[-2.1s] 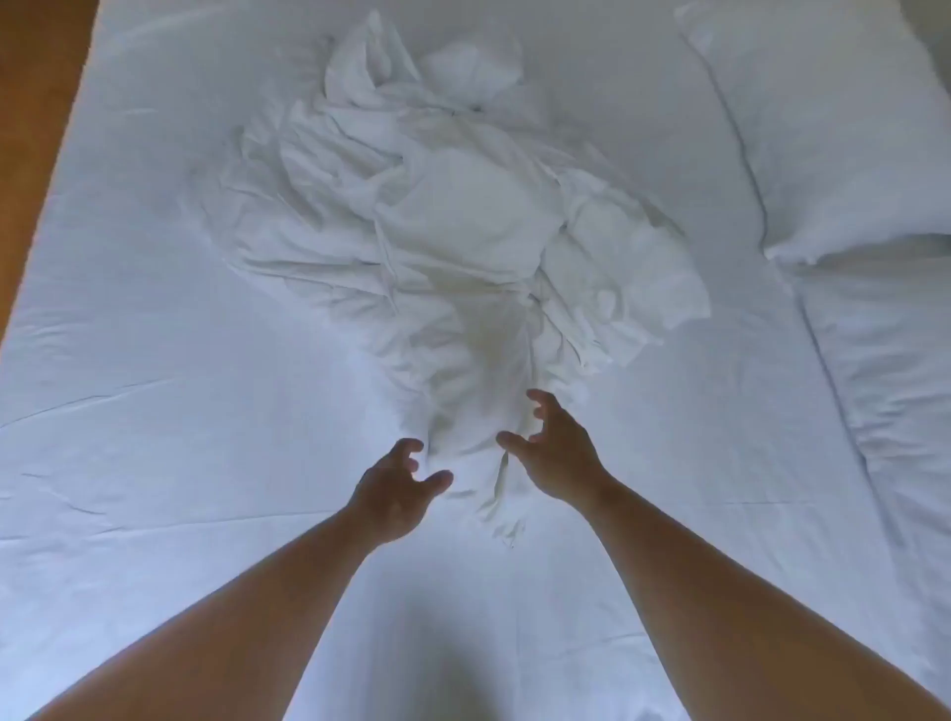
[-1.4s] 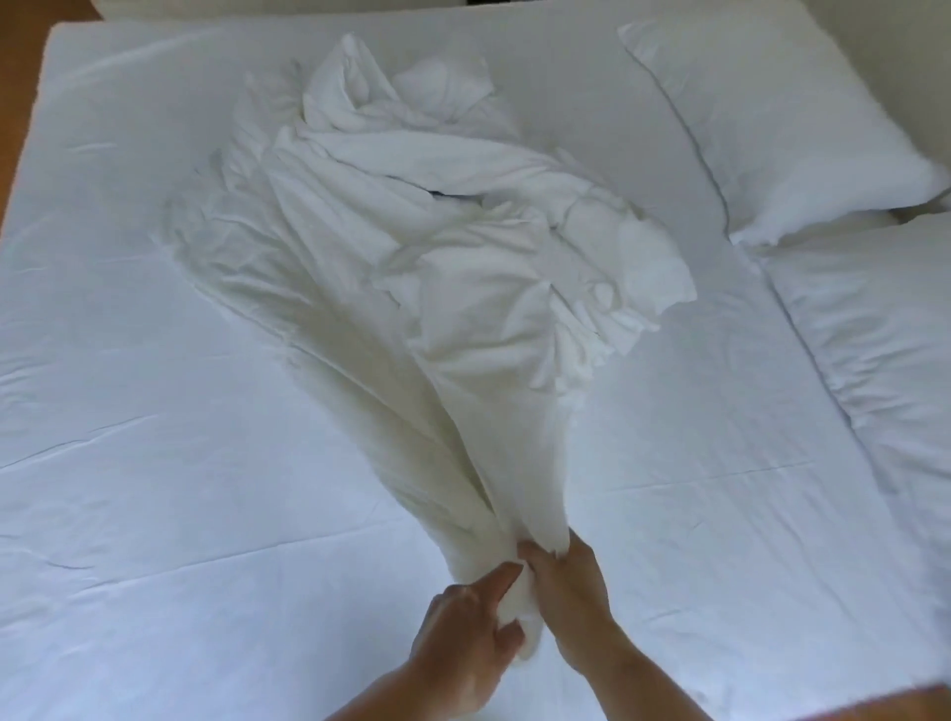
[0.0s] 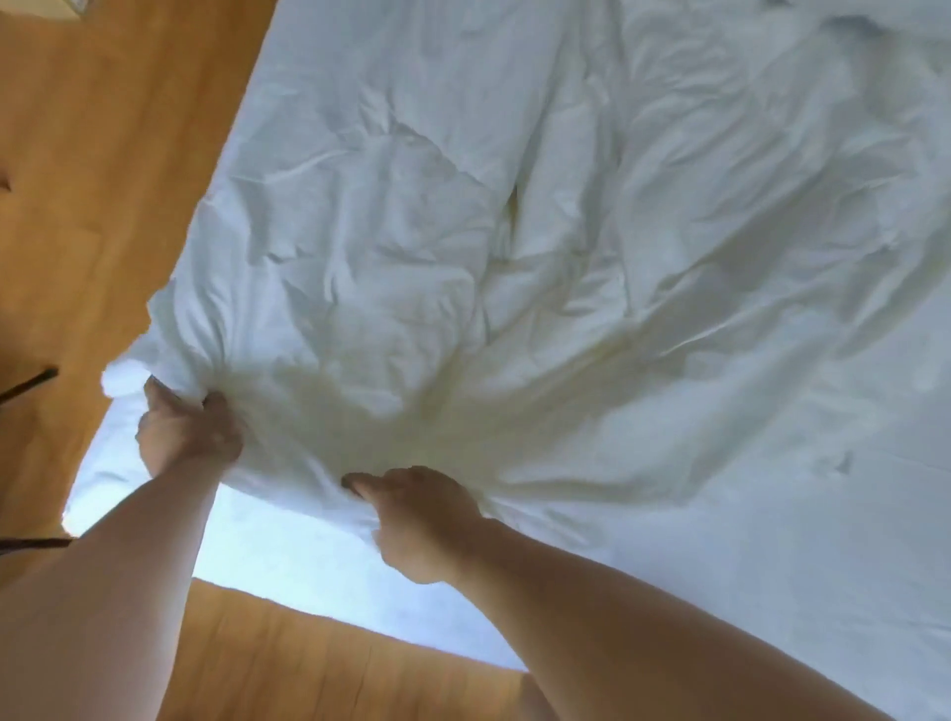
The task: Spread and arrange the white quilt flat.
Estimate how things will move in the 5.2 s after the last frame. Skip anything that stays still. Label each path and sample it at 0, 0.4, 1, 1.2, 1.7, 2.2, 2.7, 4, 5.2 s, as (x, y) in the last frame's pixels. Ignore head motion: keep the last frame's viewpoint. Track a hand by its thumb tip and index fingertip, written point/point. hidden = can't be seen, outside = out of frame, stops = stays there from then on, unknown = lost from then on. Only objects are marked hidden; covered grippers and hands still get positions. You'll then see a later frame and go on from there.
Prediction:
white quilt: (528, 253) (568, 234) (709, 278) (714, 265) (683, 285) (720, 286) (763, 342) outside outside
left hand: (212, 403)/(168, 398) (548, 427)/(536, 364) (717, 420)/(754, 379) (692, 447)/(734, 422) (595, 531)/(593, 483) (756, 437)/(768, 400) (658, 628)/(640, 580) outside outside
right hand: (391, 520)/(350, 477) (724, 433)/(741, 371) (811, 388)/(822, 384) (804, 414)/(809, 408) (710, 498)/(730, 499) (803, 431)/(806, 438) (780, 684)/(776, 692) outside outside

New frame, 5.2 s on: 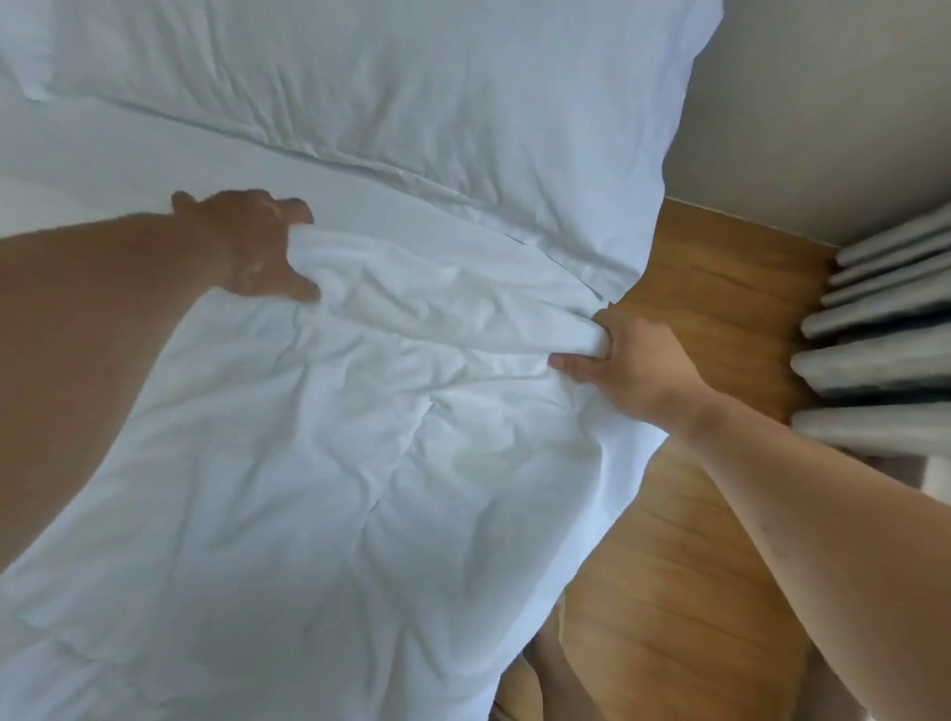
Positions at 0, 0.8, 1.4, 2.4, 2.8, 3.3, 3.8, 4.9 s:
white quilt: (342, 476) (392, 429) (138, 557) outside outside outside outside outside
left hand: (339, 295)/(315, 229) (346, 231)/(328, 189) outside/(299, 715) outside outside outside outside outside
right hand: (552, 357)/(587, 353) (456, 370)/(448, 307) (415, 494)/(381, 439) outside outside outside outside outside

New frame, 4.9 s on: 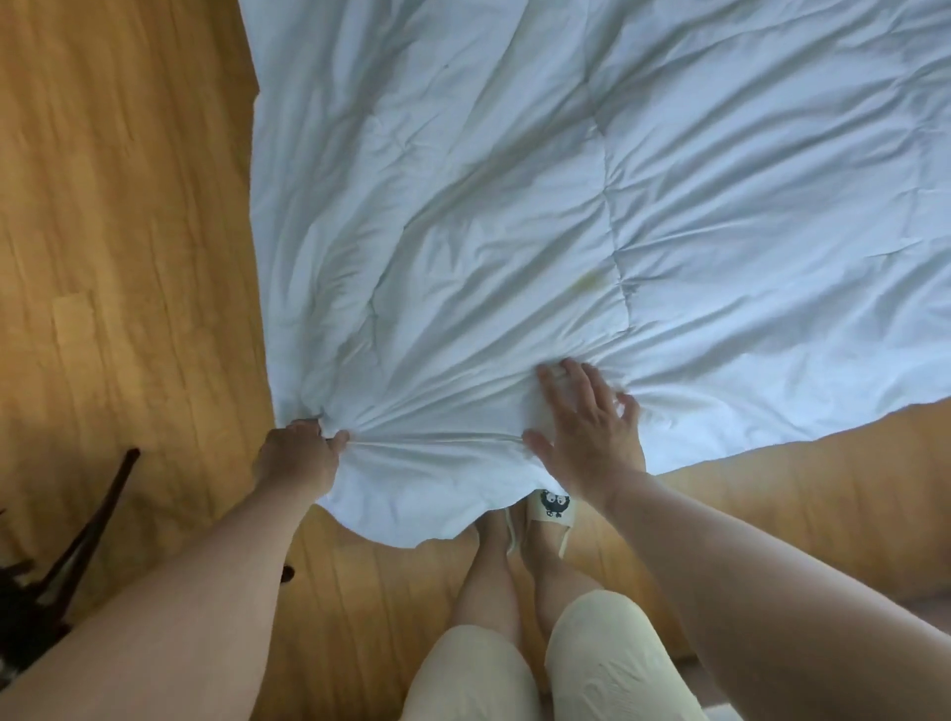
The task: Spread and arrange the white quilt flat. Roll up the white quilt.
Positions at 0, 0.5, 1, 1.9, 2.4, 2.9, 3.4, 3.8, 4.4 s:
white quilt: (594, 223) (663, 136) stops
left hand: (340, 426)/(308, 428) (226, 705)/(216, 695) outside outside outside outside outside outside outside
right hand: (531, 431)/(547, 364) (622, 564)/(637, 487) (336, 589)/(397, 532) outside outside outside outside outside outside

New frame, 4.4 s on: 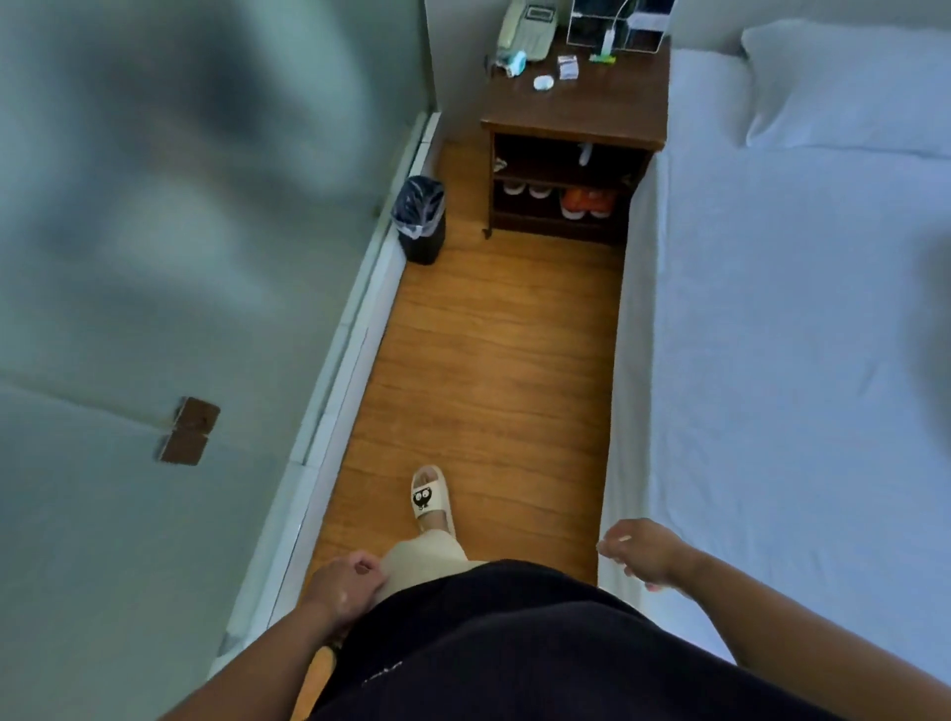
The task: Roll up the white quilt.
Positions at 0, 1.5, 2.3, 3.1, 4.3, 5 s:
white quilt: (949, 474) (949, 474) (949, 474) outside outside outside
left hand: (389, 571)/(386, 577) (717, 139)/(709, 141) outside outside (909, 274)/outside outside
right hand: (599, 538)/(605, 556) (777, 243)/(766, 265) outside outside (914, 285)/outside outside

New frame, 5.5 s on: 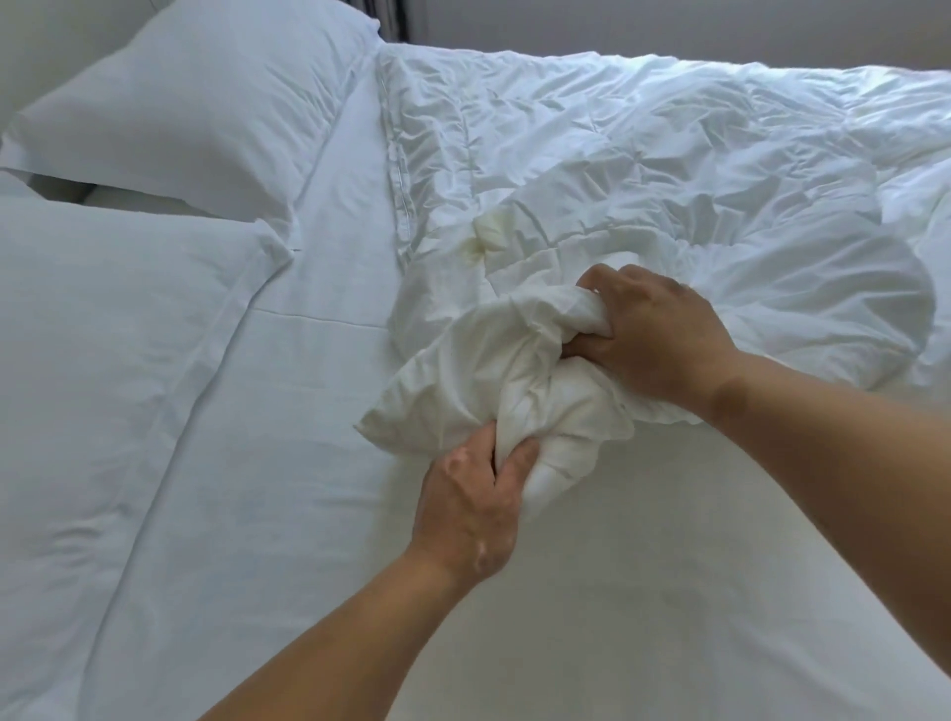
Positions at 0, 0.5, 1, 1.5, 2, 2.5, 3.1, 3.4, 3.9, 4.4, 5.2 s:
white quilt: (654, 230) (639, 273) (649, 317) (653, 311) (674, 298) (718, 330) (748, 330) (701, 359) (658, 346) (637, 377) (410, 572)
left hand: (534, 434)/(522, 462) (470, 528)/(455, 500) (483, 633)/(514, 621) outside/(460, 666) (514, 678)/(535, 628) outside outside outside outside outside outside
right hand: (557, 341)/(583, 302) (556, 597)/(552, 504) (501, 679)/(560, 540) (603, 617)/(591, 630) (607, 639)/(600, 627) outside outside outside outside outside outside

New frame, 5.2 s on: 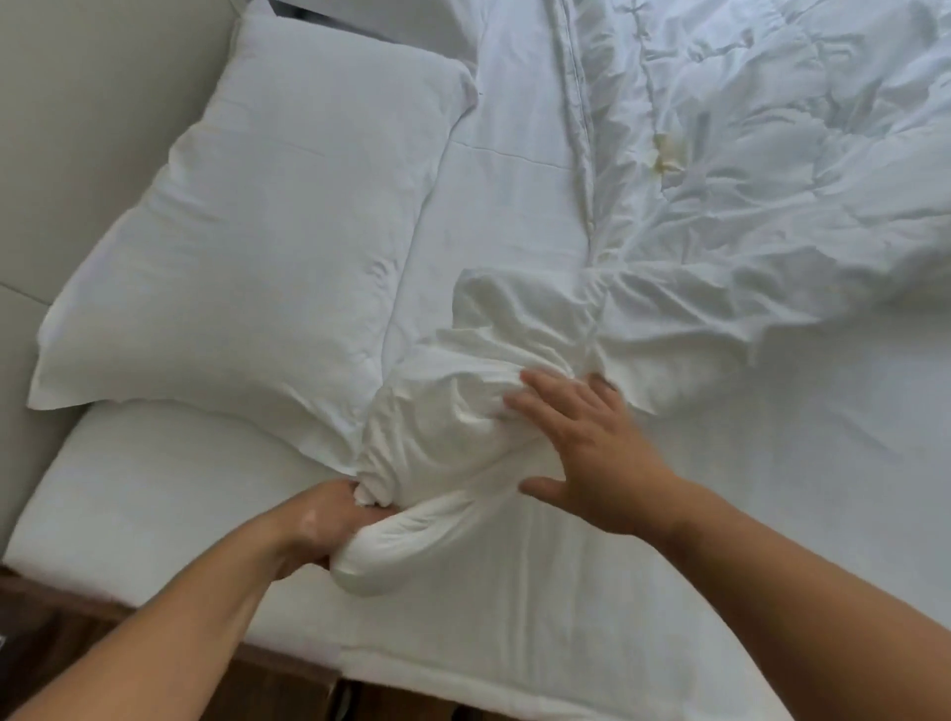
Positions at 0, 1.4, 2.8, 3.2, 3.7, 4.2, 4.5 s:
white quilt: (698, 238) (737, 432) (735, 490) (640, 457) (614, 449) (647, 444) (633, 437)
left hand: (414, 519)/(412, 517) (510, 602)/(472, 583) (468, 415)/(427, 411) (427, 398)/(383, 396) (414, 558)/(393, 552) (428, 458)/(386, 415) (693, 657)/(688, 574)
right hand: (517, 483)/(506, 392) (724, 709)/outside outside outside (651, 603)/(669, 593) (771, 584)/(811, 564) (762, 554)/(758, 575)

